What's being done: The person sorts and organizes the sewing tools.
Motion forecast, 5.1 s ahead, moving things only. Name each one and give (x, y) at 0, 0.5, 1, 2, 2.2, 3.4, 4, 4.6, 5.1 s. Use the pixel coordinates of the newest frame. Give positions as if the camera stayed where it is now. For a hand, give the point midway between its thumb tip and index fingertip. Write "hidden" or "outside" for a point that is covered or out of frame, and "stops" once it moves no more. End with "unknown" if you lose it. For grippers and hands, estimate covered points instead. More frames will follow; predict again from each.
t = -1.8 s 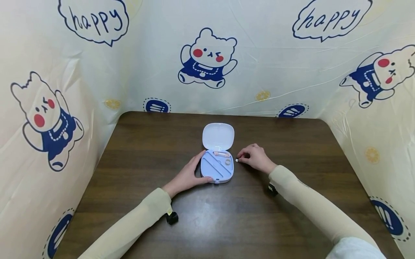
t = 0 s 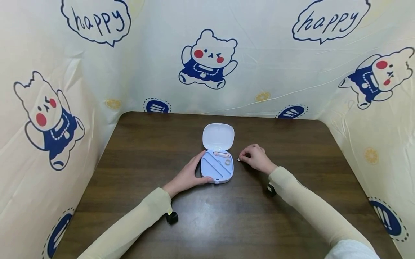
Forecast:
small white button: (239, 160) (238, 158) (236, 159) (223, 163) (220, 165) hidden hidden hidden (207, 172)
right hand: (234, 159) (234, 158) (232, 159) (218, 164) (216, 166) (206, 173) (203, 171) (202, 171) (209, 168)

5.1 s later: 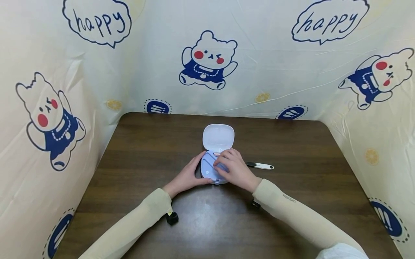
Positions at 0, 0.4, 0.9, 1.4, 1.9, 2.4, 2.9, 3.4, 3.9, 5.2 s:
black and white thread snips: (260, 165) (260, 165) (260, 165) (260, 165) (260, 165) (259, 166) (258, 165) (258, 165) (258, 164) (249, 160)
right hand: (209, 169) (217, 168) (231, 167) (245, 166) (258, 165) (263, 167) (262, 168) (264, 168) (264, 168) (255, 168)

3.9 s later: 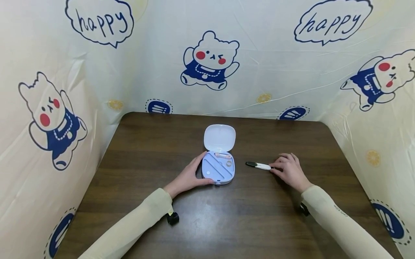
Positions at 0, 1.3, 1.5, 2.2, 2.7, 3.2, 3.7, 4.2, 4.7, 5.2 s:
black and white thread snips: (260, 165) (252, 161) (248, 161) (233, 164) (225, 162) (224, 164) (221, 165) stops
right hand: (265, 169) (257, 169) (253, 169) (239, 171) (231, 171) (228, 173) (224, 174) stops

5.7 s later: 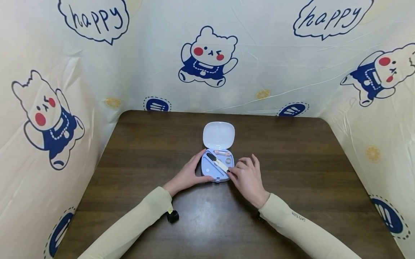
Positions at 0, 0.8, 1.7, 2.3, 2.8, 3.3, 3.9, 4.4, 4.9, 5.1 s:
right hand: (222, 172) (225, 170) (233, 134) (228, 126) (222, 125) (222, 125) (222, 128) (222, 132) (222, 139) (222, 143)

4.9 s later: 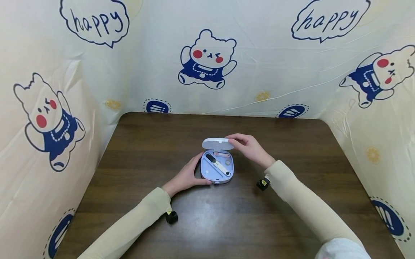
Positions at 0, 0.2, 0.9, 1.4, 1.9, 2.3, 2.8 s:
right hand: (221, 141) (221, 144) (221, 157) (220, 167) (219, 173) (217, 173) (213, 168)

